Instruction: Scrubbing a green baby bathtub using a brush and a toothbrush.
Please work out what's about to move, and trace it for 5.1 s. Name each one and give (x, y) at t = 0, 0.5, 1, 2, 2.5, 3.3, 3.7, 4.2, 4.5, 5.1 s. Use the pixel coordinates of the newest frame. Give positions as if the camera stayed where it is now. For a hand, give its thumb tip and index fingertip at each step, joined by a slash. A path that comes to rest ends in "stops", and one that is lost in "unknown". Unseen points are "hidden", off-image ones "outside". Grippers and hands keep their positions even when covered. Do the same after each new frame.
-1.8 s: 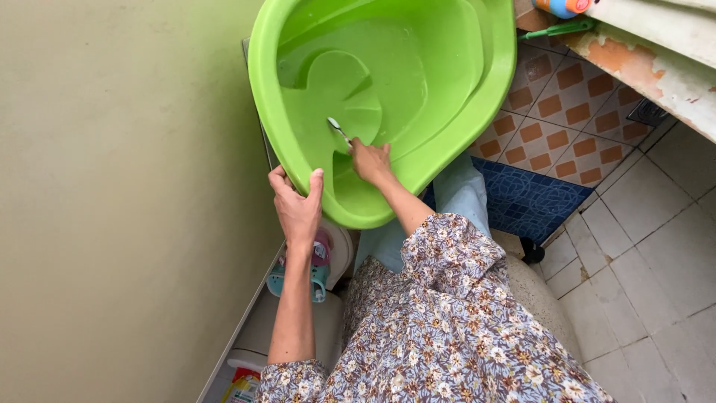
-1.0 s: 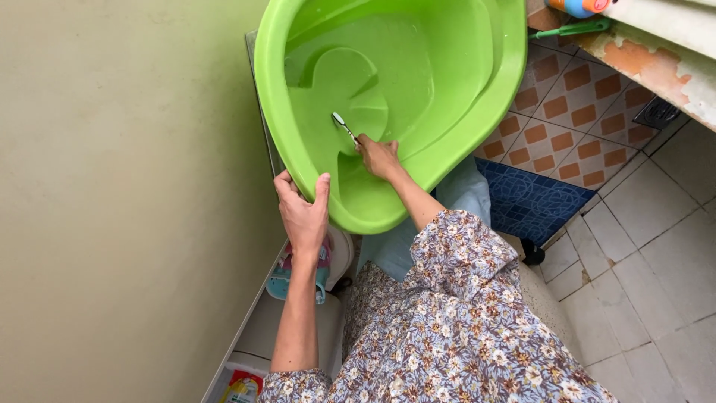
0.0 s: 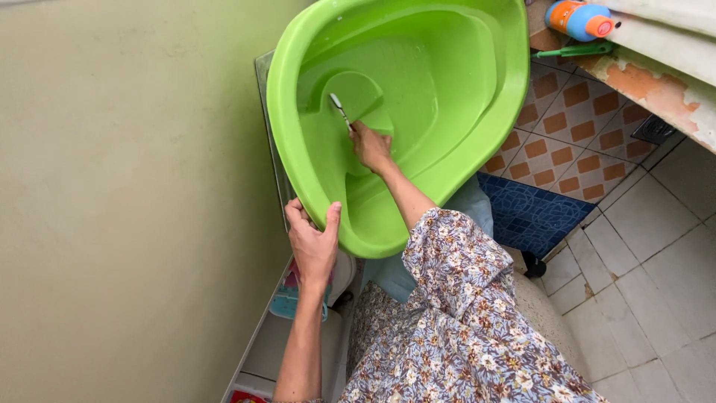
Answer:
red and white toothbrush: (349, 125) (372, 111) (389, 140) (382, 179) (386, 167) (383, 156) (393, 157) (390, 167) (383, 167) (367, 177)
left hand: (336, 205)/(308, 198) (335, 207)/(308, 201) (336, 210)/(310, 204) (321, 201)/(295, 196) (319, 198)/(294, 195) (315, 190)/(294, 187) (316, 187)/(294, 186) (309, 181)/(291, 180) (304, 180)/(288, 181) (301, 178)/(287, 180)
right hand: (352, 132)/(351, 130) (368, 118)/(369, 120) (396, 143)/(391, 143) (380, 181)/(374, 174) (386, 168)/(380, 166) (380, 160)/(374, 156) (385, 162)/(386, 159) (386, 169)/(383, 166) (384, 165)/(374, 164) (365, 181)/(360, 174)

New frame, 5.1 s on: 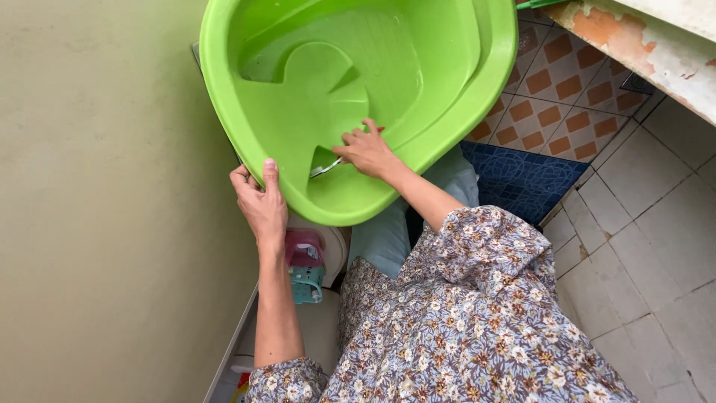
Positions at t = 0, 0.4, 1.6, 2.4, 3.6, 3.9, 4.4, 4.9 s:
red and white toothbrush: (346, 157) (350, 150) (327, 144) (330, 133) (335, 150) (335, 153) (332, 146) (335, 152)
left hand: (268, 161)/(256, 166) (263, 160)/(253, 165) (260, 163)/(238, 166) stops
right hand: (343, 161)/(338, 155) (349, 150)/(345, 145) (325, 144)/(315, 149) (324, 131)/(318, 137) (341, 151)/(322, 147) (338, 149)/(323, 149) (335, 143)/(320, 143) (338, 149)/(327, 150)

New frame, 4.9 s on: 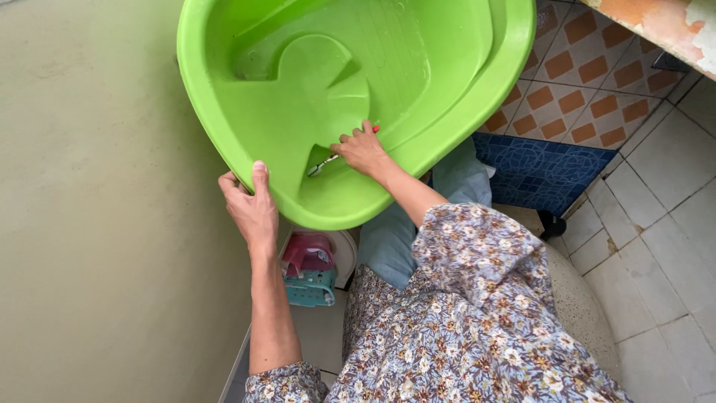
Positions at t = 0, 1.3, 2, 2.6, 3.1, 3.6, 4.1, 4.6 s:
red and white toothbrush: (342, 151) (329, 183) (319, 171) (325, 170) (328, 182) (320, 175) (344, 160) (333, 168)
right hand: (345, 148)/(334, 149) (338, 187)/(337, 192) (315, 174)/(314, 177) (328, 176)/(323, 175) (333, 187)/(335, 189) (327, 181)/(326, 182) (360, 160)/(347, 153) (337, 172)/(319, 165)

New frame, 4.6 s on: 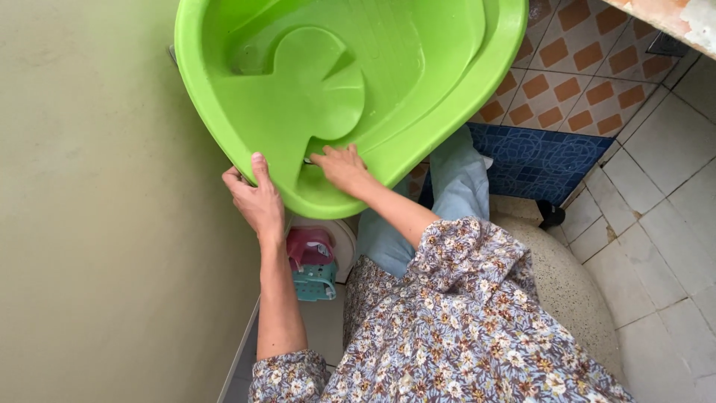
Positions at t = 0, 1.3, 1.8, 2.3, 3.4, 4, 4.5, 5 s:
red and white toothbrush: (330, 162) (330, 140) (327, 155) (318, 169) (330, 138) stops
left hand: (255, 155)/(246, 167) (250, 156)/(244, 168) (250, 154)/(243, 169) (248, 157)/(242, 170) (246, 153)/(240, 170) (237, 151)/(231, 163) (243, 157)/(237, 174) (242, 152)/(237, 167)
right hand: (334, 166)/(317, 160) (327, 142)/(327, 145) (336, 169)/(326, 158) (322, 178)/(311, 174) (323, 146)/(317, 149) (328, 141)/(314, 144) stops

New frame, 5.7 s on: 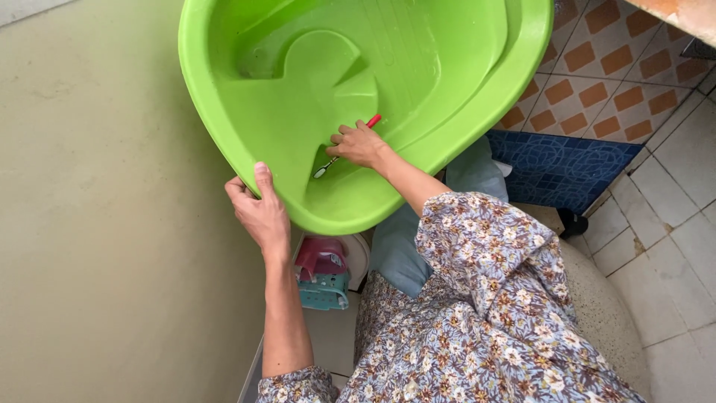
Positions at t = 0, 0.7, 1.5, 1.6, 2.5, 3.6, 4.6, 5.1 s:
green plastic baby bathtub: (365, 67) (359, 67) (359, 65) (359, 67) (370, 77) (229, 69) outside outside
red and white toothbrush: (347, 148) (338, 170) (332, 175) (339, 173) (366, 189) (401, 138) (421, 115) (425, 89)
left hand: (259, 165)/(255, 180) (258, 166)/(251, 182) (258, 164)/(254, 178) (258, 165)/(253, 180) (300, 178)/(281, 188) (228, 161)/(205, 176) (233, 34)/(215, 50) (248, 39)/(217, 51)
right hand: (345, 150)/(330, 150) (341, 174)/(342, 171) (333, 179)/(324, 174) (343, 176)/(325, 169) (375, 188)/(355, 183) (402, 146)/(400, 128) (424, 139)/(426, 110) (425, 105)/(426, 79)

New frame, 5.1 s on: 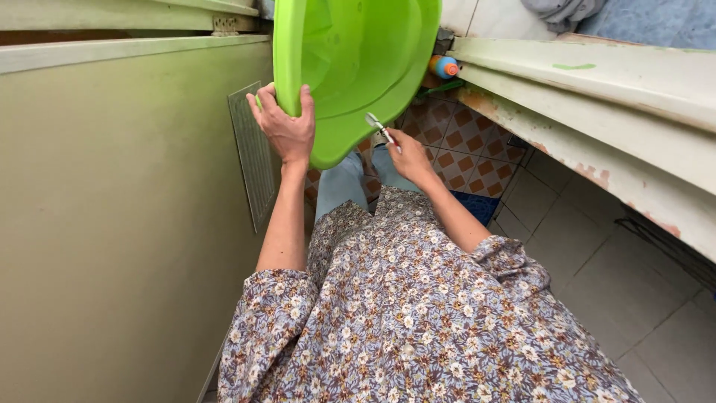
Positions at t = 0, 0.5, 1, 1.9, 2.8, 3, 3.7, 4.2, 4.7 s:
green plastic baby bathtub: (349, 39) (347, 30) (342, 29) (337, 33) (341, 28) (339, 28) (337, 33) (343, 38) (345, 46)
red and white toothbrush: (387, 134) (338, 134) (334, 123) (331, 127) (319, 127) (342, 129) (314, 144) (321, 150) (348, 153)
left hand: (306, 86)/(282, 90) (300, 83)/(278, 88) (290, 87)/(262, 86) (280, 91)/(260, 98) (284, 86)/(260, 94) (285, 83)/(261, 90) (283, 84)/(258, 90) (284, 94)/(260, 97) (292, 99)/(266, 102)
right hand: (388, 144)/(388, 129) (338, 140)/(332, 134) (336, 131)/(323, 119) (327, 129)/(317, 124) (321, 127)/(309, 117) (344, 137)/(331, 125) (327, 156)/(313, 146) (328, 157)/(322, 157) (350, 159)/(343, 160)

